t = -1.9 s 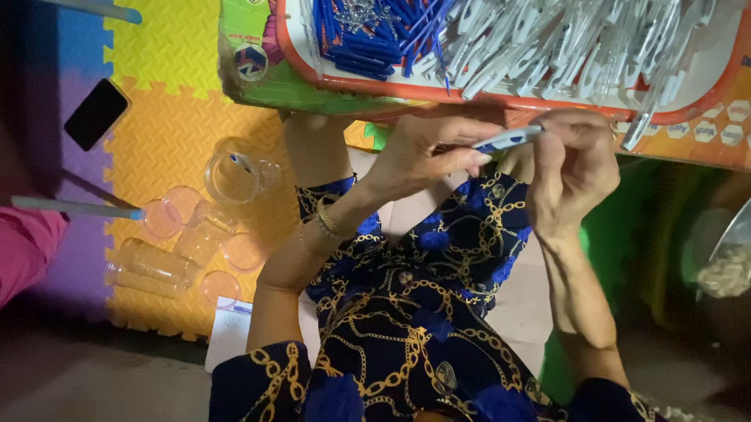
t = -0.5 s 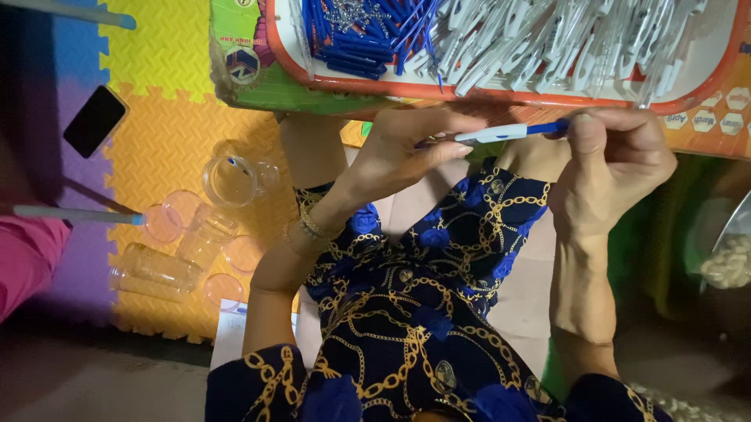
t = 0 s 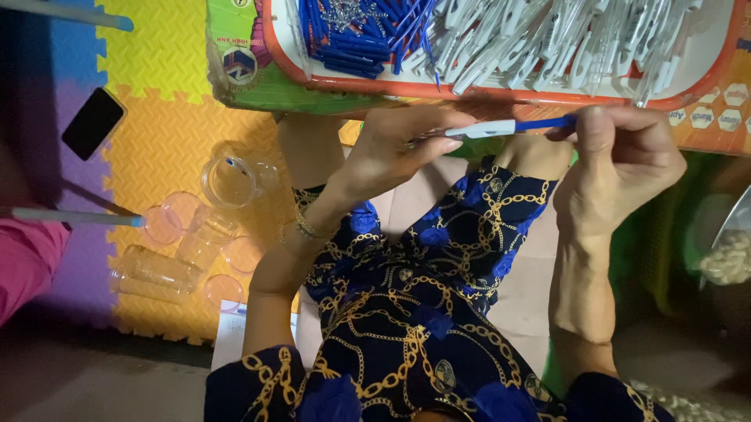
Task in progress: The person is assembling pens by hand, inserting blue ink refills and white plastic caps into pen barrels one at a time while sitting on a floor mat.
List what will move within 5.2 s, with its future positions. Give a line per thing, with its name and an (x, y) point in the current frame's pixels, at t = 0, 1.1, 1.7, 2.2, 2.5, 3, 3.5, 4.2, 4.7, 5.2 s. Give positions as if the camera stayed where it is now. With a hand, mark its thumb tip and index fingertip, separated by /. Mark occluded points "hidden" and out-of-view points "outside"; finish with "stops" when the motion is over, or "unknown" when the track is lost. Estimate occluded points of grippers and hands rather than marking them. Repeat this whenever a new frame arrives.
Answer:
clear pen barrel with white clip: (458, 132) (454, 130) (454, 131) (457, 134) (459, 136) (463, 143) (467, 146) (477, 132) (518, 74) (395, 46)
blue plastic pen plunger: (549, 123) (549, 122) (550, 123) (546, 127) (535, 131) (523, 138) hidden hidden hidden hidden
left hand: (453, 139)/(468, 118) (449, 138)/(462, 114) (453, 139)/(468, 120) (452, 141)/(468, 120) (453, 145)/(466, 123) (453, 144)/(469, 128) (465, 154)/(481, 129) (477, 140)/(491, 111) (515, 103)/(525, 26) (430, 61)/(432, 36)
right hand: (592, 108)/(590, 123) (601, 110)/(599, 123) (600, 106)/(618, 116) (565, 117)/(578, 116) (558, 119)/(582, 125) (528, 129)/(536, 136) (524, 150)/(524, 131) (538, 117)/(538, 108) (556, 62)/(558, 30) (489, 18)/(481, 9)

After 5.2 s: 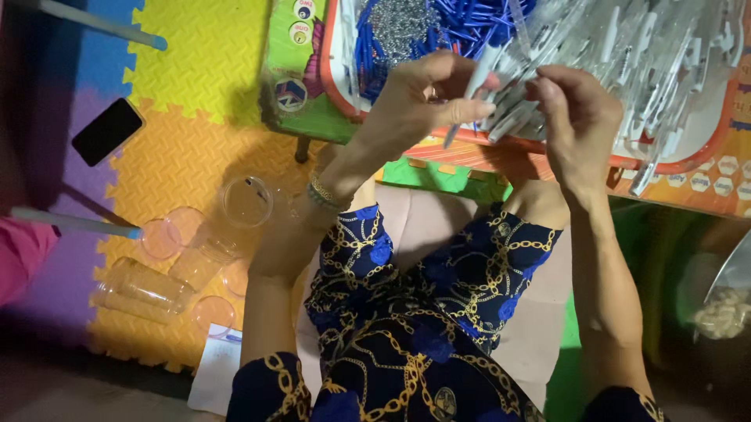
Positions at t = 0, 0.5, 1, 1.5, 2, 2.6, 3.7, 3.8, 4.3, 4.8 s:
clear pen barrel with white clip: (472, 91) (184, 139) (220, 159) (248, 176) stops
thin blue ink refill: hidden hidden (489, 65) (483, 70) (369, 11) (388, 1) (419, 12) (420, 16) (418, 19) (413, 24)
small metal spring: hidden hidden hidden hidden hidden (467, 46) (446, 40) (447, 41) (447, 35) (448, 33)
left hand: (489, 108)/(495, 87) (206, 137)/(200, 137) (233, 139)/(227, 129) (476, 77)/(488, 43) (379, 18)/(384, 8) outside (444, 21)/(427, 10) (443, 24)/(428, 12) (443, 35)/(428, 13) (435, 32)/(419, 9)
right hand: (544, 81)/(536, 72) (509, 47)/(498, 42) (508, 46)/(493, 50) (467, 64)/(471, 64) (448, 47)/(446, 39) (475, 45)/(473, 43) (448, 10)/(455, 28) (447, 11)/(446, 25) (448, 16)/(458, 19) (456, 16)/(454, 18)

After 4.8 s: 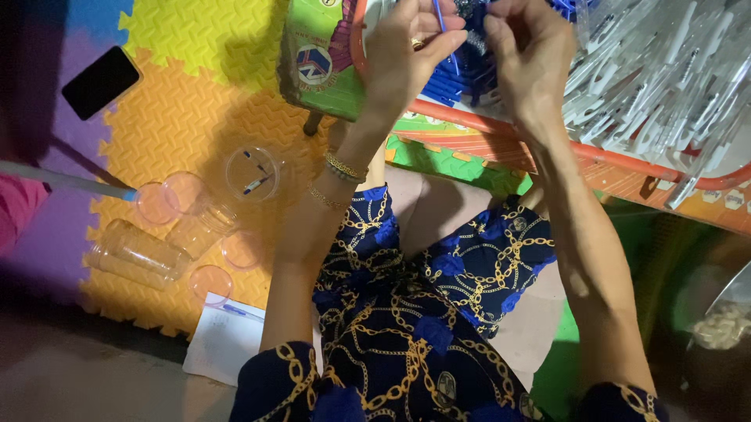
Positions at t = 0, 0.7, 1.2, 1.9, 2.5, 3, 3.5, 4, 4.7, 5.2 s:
thin blue ink refill: (444, 26) (440, 26) (438, 22) (452, 31) (466, 46) (484, 49) (510, 65) (481, 58) (525, 87) (545, 131)
small metal spring: (481, 35) (472, 32) (486, 53) (486, 61) hidden hidden hidden hidden hidden hidden
clear pen barrel with white clip: hidden hidden hidden hidden hidden hidden hidden (750, 174) (540, 156) (494, 164)
left hand: (467, 35)/(451, 10) (460, 21)/(449, 18) (446, 10)/outside (452, 16)/(451, 8) (485, 58)/(487, 31) (505, 63)/(508, 37) (534, 87)/(537, 63) (502, 75)/(504, 47) (552, 127)/(563, 101) (489, 183)/(501, 133)
right hand: (490, 18)/(488, 20) (462, 44)/(464, 28) (491, 57)/(494, 56) (490, 66)/(491, 63) (673, 53)/(687, 34) (671, 59)/(684, 56) (701, 63)/(686, 64) outside (523, 167)/(572, 138) (490, 177)/(536, 141)

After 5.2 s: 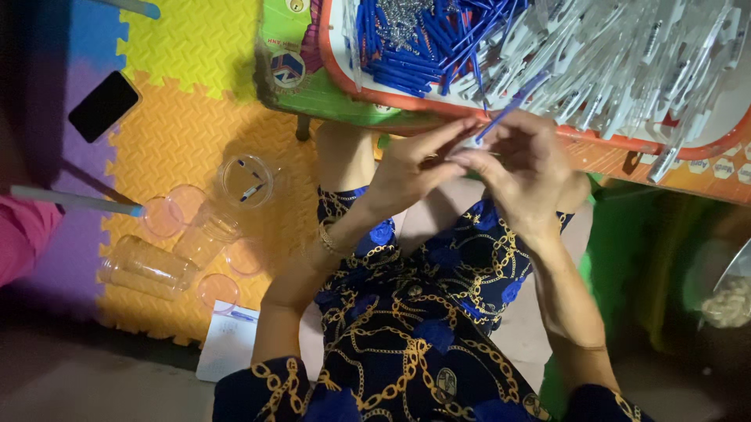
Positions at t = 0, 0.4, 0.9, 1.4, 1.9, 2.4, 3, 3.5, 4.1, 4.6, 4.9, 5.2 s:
clear pen barrel with white clip: (465, 148) (402, 143) (388, 129) (387, 110) (433, 112) (455, 126) (471, 135) (462, 141) (459, 138) (460, 135) stops
blue plastic pen plunger: hidden hidden hidden (447, 83) (466, 133) (570, 71) (540, 95) (543, 101) (532, 110) stops
left hand: (466, 168)/(471, 117) (415, 150)/(411, 119) (397, 138)/(392, 109) (414, 108)/(409, 75) (463, 124)/(461, 100) (473, 137)/(482, 112) (471, 148)/(492, 105) (472, 151)/(489, 115) (475, 146)/(483, 119) (472, 145)/(478, 117) (468, 147)/(474, 123) (470, 149)/(484, 126)
right hand: (459, 160)/(498, 120) (455, 62)/(455, 51) (440, 60)/(434, 47) (482, 77)/(479, 81) (457, 146)/(466, 129) (566, 69)/(567, 63) (548, 83)/(556, 64) (548, 91)/(561, 82) (541, 98)/(548, 91) (539, 95)/(554, 102) (543, 94)/(558, 93) (548, 91)/(560, 89)

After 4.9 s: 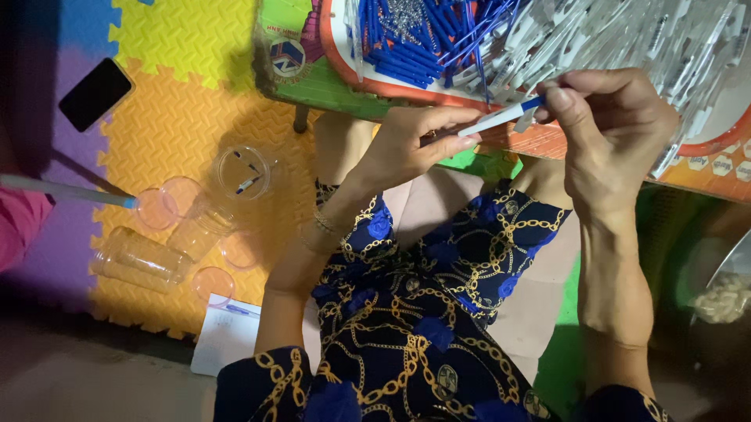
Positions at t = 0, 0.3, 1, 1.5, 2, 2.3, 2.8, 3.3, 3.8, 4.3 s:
blue plastic pen plunger: (534, 103) (538, 102) (529, 100) (518, 108) (531, 118) (536, 123) (545, 118) (545, 117) (543, 121) hidden
left hand: (472, 140)/(479, 116) (474, 141)/(489, 119) (478, 141)/(492, 123) (470, 144)/(479, 119) (477, 147)/(486, 124) (475, 148)/(484, 143) (478, 145)/(490, 137) (478, 146)/(489, 135) (482, 144)/(492, 128) (484, 146)/(495, 129)
right hand: (551, 86)/(565, 85) (556, 83)/(568, 81) (536, 94)/(550, 86) (529, 110)/(522, 103) (547, 106)/(547, 118) (559, 109)/(553, 119) (576, 101)/(575, 112) (571, 105)/(569, 107) (560, 111)/(579, 116) (543, 128)/(543, 115)

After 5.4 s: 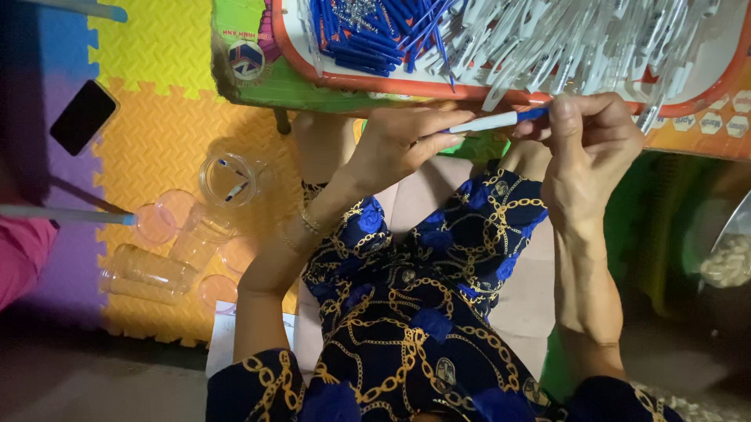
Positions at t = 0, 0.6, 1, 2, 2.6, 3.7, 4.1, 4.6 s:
clear pen barrel with white clip: (460, 129) (462, 130) (472, 131) (474, 145) (472, 153) (481, 156) (487, 150) (485, 131)
blue plastic pen plunger: (532, 115) (537, 119) (539, 125) (543, 142) (544, 155) (551, 153) (547, 138) (543, 122)
left hand: (453, 140)/(469, 116) (456, 138)/(469, 116) (468, 140)/(477, 117) (469, 152)/(456, 164) (469, 160)/(477, 150) (479, 163)/(484, 158) (482, 162)/(494, 142) (483, 139)/(493, 118)
right hand: (561, 98)/(555, 112) (569, 106)/(569, 117) (546, 118)/(545, 117) (568, 135)/(562, 134) (563, 150)/(571, 150) (561, 152)/(583, 149) (549, 148)/(547, 143) (556, 109)/(553, 111)

